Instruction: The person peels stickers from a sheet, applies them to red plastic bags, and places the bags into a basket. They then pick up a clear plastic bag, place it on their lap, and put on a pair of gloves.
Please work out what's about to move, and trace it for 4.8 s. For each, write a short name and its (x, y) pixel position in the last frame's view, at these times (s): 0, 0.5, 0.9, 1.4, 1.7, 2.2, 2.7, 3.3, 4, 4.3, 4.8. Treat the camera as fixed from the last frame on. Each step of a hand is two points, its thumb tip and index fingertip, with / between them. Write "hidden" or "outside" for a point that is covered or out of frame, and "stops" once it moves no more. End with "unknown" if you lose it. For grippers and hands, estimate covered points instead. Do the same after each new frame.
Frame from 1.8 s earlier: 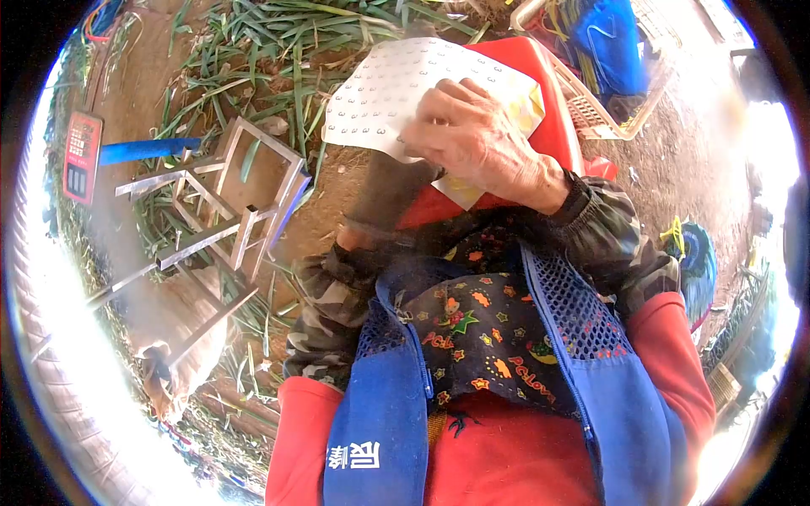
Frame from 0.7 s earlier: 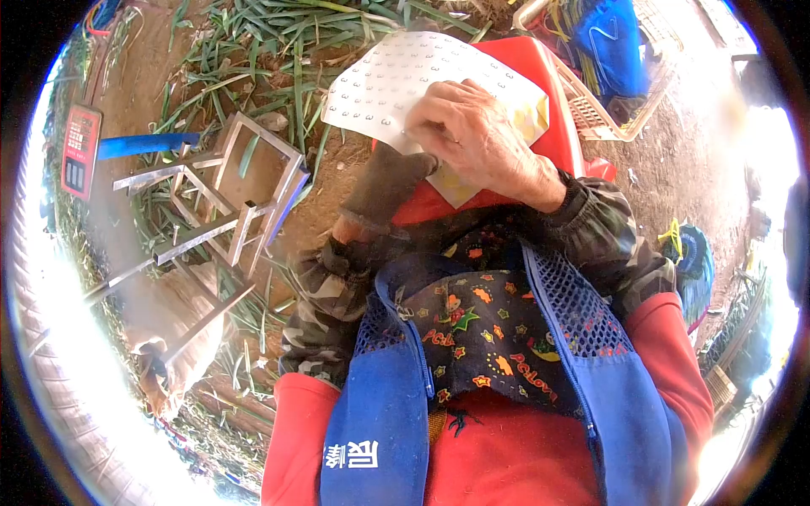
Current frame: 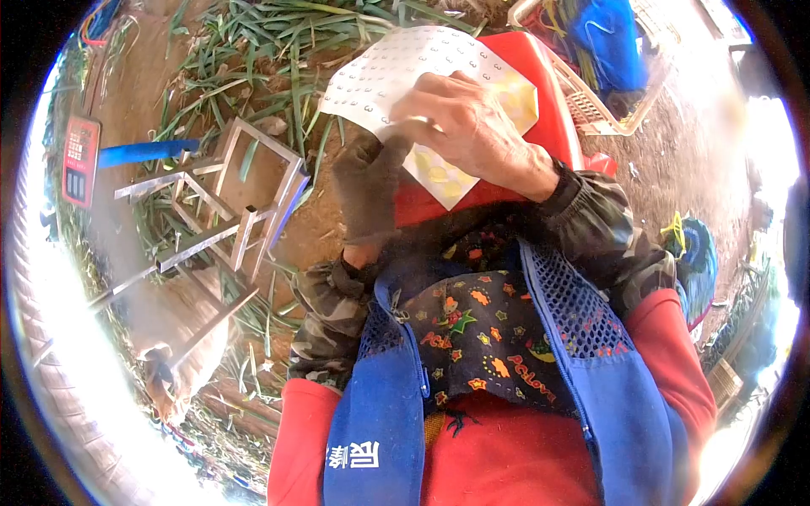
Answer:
white and yellow sticker sheet: (424, 104) (424, 104) (418, 101) (422, 103) (424, 103) (425, 105) (428, 106) (414, 107) (405, 114) (281, 78) (360, 74)
small round white sticker: hidden hidden hidden hidden hidden hidden hidden hidden (462, 79) (456, 49) (453, 67)
left hand: (404, 139)/(399, 135) (409, 140)/(409, 145) (396, 130)/(384, 134) (404, 135)/(392, 147) (415, 141)/(395, 152) (414, 134)/(394, 147) (417, 140)/(399, 157) (389, 130)/(379, 141) (338, 130)/(347, 115) (262, 145)/(270, 132) (347, 134)/(354, 121)
right hand: (406, 127)/(403, 116) (409, 132)/(408, 124) (406, 134)/(403, 114) (402, 136)/(405, 118) (412, 122)/(412, 112) (409, 131)/(409, 116) (417, 120)/(414, 111) (420, 120)/(409, 104) (460, 47)/(459, 39) (470, 46)/(475, 41) (454, 92)/(454, 83)

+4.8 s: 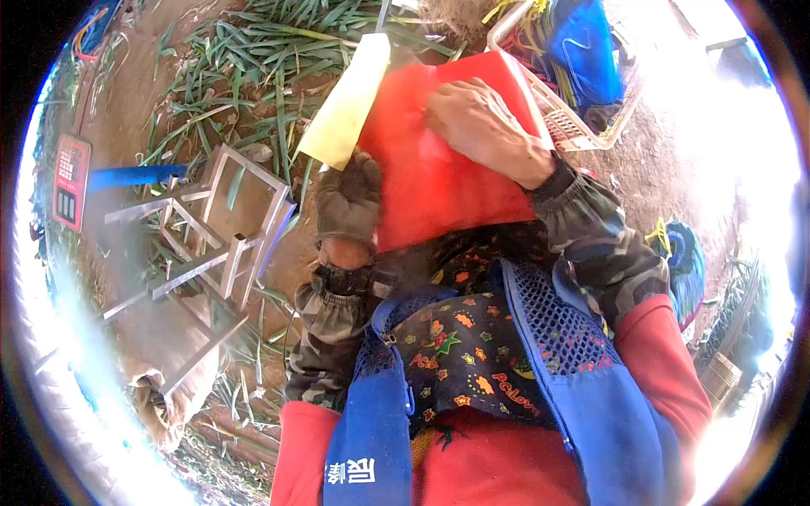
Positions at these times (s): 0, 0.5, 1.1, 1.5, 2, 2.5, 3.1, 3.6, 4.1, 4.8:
white and yellow sticker sheet: (346, 104) (341, 102) (342, 102) (343, 102) (306, 78) (399, 103) (401, 109) (405, 112) (340, 97) (288, 113)
red plastic bag: (449, 167) (449, 167) (474, 145) (517, 156) (413, 199) (435, 223) stops
left hand: (334, 163)/(341, 151) (330, 163)/(339, 155) (329, 161)/(336, 157) (338, 162)/(345, 158) (292, 145)/(303, 131) (383, 144)/(384, 131) (391, 152)/(388, 135) (394, 157)/(392, 137) (344, 157)/(350, 146) (293, 170)/(296, 159)
right hand: (437, 120)/(436, 111) (525, 94)/(533, 65) (556, 109)/(557, 109) (547, 150)/(550, 145) (413, 270)/(416, 257) (436, 132)/(434, 126) (399, 131)/(403, 117) (404, 114)/(405, 109) (405, 138)/(408, 130) (404, 187)/(400, 167)

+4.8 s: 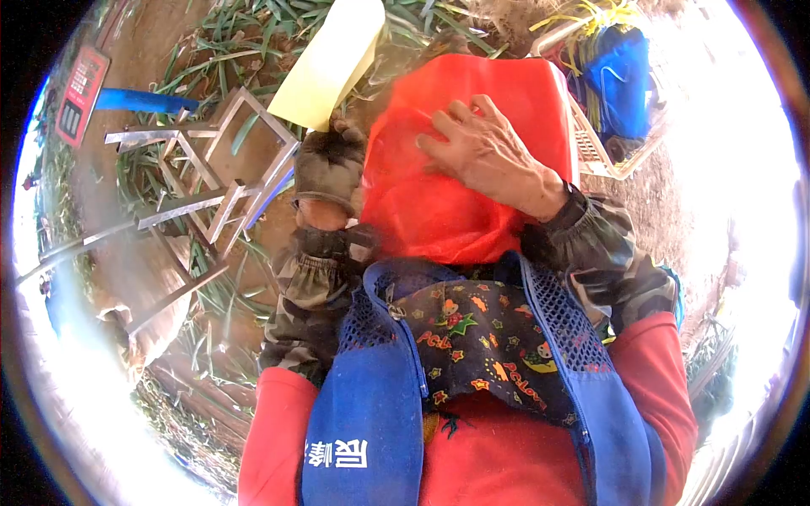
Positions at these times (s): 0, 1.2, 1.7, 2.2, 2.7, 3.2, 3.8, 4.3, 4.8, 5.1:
white and yellow sticker sheet: (329, 63) (445, 77) (479, 116) (456, 110) (460, 122) (450, 114) (451, 117) (446, 113) (419, 95) (405, 99)
red plastic bag: (437, 209) (606, 168) (598, 202) stops
red plastic bag: (487, 95) (593, 152) (586, 240) hidden hidden hidden hidden hidden hidden hidden
left hand: (318, 122)/(325, 112) (402, 105)/(407, 92) (446, 143)/(450, 133) (432, 134)/(439, 118) (440, 129)/(443, 116) (444, 138)/(440, 120) (440, 139)/(446, 124) (445, 146)/(436, 117) (396, 130)/(404, 111) (375, 133)/(392, 117)
right hand: (432, 164)/(432, 143) (641, 212)/(634, 212) (621, 165)/(623, 159) (448, 141)/(449, 118) (460, 135)/(465, 118) (458, 133)/(464, 126) (460, 134)/(464, 124) (470, 124)/(471, 120) (533, 77)/(535, 70) (524, 116)/(521, 98)

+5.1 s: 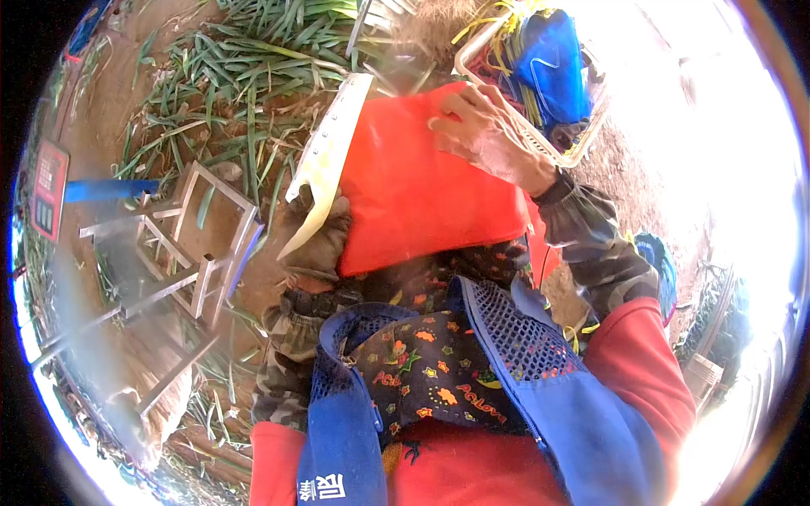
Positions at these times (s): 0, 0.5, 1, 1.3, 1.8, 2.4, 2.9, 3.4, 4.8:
white and yellow sticker sheet: (325, 158) (321, 159) (324, 158) (323, 159) (351, 119) (381, 149) (375, 147) (385, 151) (382, 145)
red plastic bag: (428, 183) (428, 183) (438, 179) (495, 207) (397, 251) (401, 271) stops
left hand: (305, 199)/(318, 178) (297, 198)/(312, 185) (311, 198)/(324, 186) (339, 201)/(344, 192) (319, 171)/(315, 152) (353, 165)/(352, 149) (362, 161)/(360, 143) (376, 182)/(373, 161) (372, 179)/(357, 156)
right hand: (446, 141)/(438, 125) (493, 121)/(497, 105) (521, 130)/(525, 130) (514, 194)/(523, 185) (383, 276)/(383, 269) (416, 142)/(413, 127) (375, 151)/(371, 131) (360, 178)/(355, 169) (358, 159)/(357, 156)

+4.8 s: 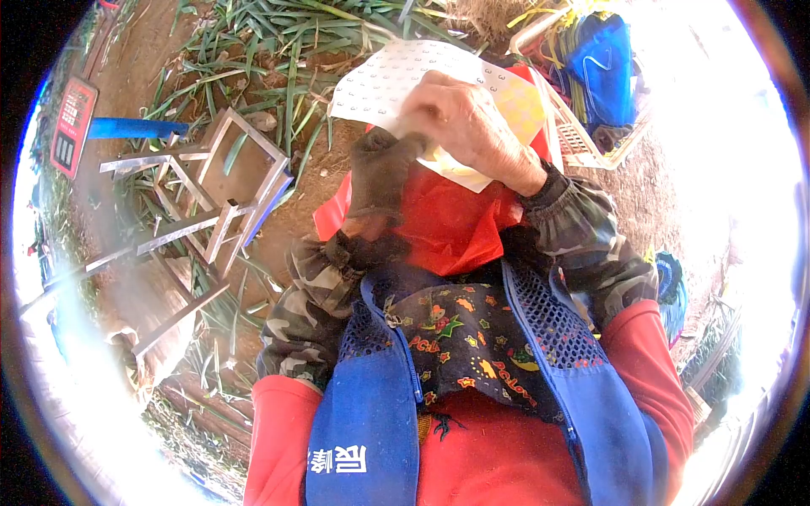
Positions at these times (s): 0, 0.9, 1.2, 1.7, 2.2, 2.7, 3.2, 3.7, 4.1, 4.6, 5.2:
white and yellow sticker sheet: (437, 108) (435, 107) (435, 113) (429, 120) (425, 116) (430, 118) (425, 115) (426, 113) (421, 109) (423, 106) (347, 95)
small round white sticker: hidden hidden hidden hidden hidden hidden hidden hidden hidden (457, 78) (461, 62)
left hand: (420, 141)/(407, 116) (420, 134)/(425, 119) (407, 130)/(401, 106) (401, 123)/(400, 103) (404, 120)/(418, 114) (411, 123)/(419, 113) (406, 121)/(423, 115) (410, 124)/(419, 114) (407, 127)/(413, 111) (389, 128)/(401, 108) (338, 128)/(348, 134)
right hand: (413, 116)/(412, 113) (422, 104)/(423, 96) (432, 125)/(442, 107) (452, 117)/(460, 100) (440, 115)/(448, 106) (451, 103)/(454, 96) (434, 115)/(443, 107) (442, 107)/(446, 106) (435, 114)/(444, 108) (474, 79)/(470, 73) (476, 75)/(473, 70)

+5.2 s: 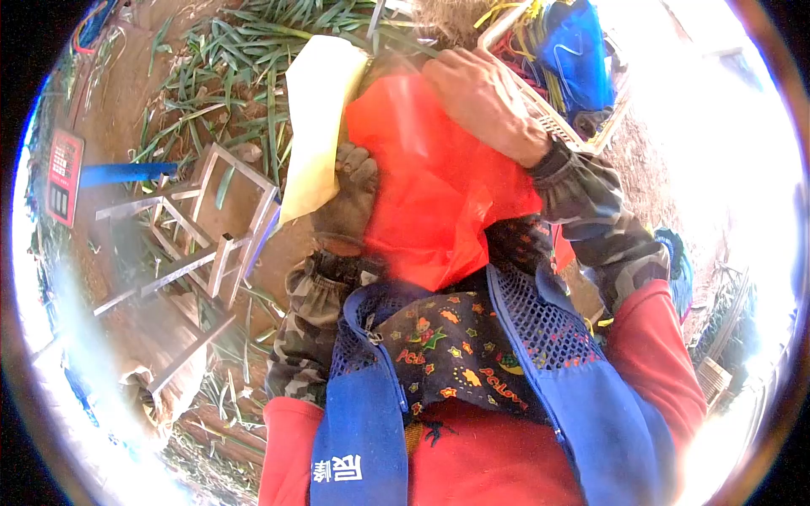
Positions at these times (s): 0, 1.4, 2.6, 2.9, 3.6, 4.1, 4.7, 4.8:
white and yellow sticker sheet: (316, 124) (327, 113) (336, 123) (289, 129) (345, 130) (355, 121) (376, 135) (374, 135)
red plastic bag: (430, 215) (420, 207) (413, 227) (404, 229) (419, 234) (418, 233) (417, 251) (417, 251)
red plastic bag: (456, 145) (494, 168) (439, 183) (418, 185) (473, 173) (488, 170) (501, 207) (501, 207)
small round white sticker: (424, 73) (435, 100) hidden hidden hidden hidden hidden hidden
left hand: (312, 158)/(323, 162) (313, 162)/(332, 137) (309, 159)/(342, 138) (280, 170)/(319, 142) (313, 161)/(349, 130) (322, 155)/(347, 137) (367, 165)/(376, 137) (374, 169)/(377, 140)
right hand: (439, 85)/(435, 80) (495, 170)/(510, 159) (453, 203)/(449, 183) (432, 222)/(437, 190) (516, 128)/(515, 134) (529, 123)/(538, 126) (438, 116)/(439, 95) (404, 124)/(405, 104)

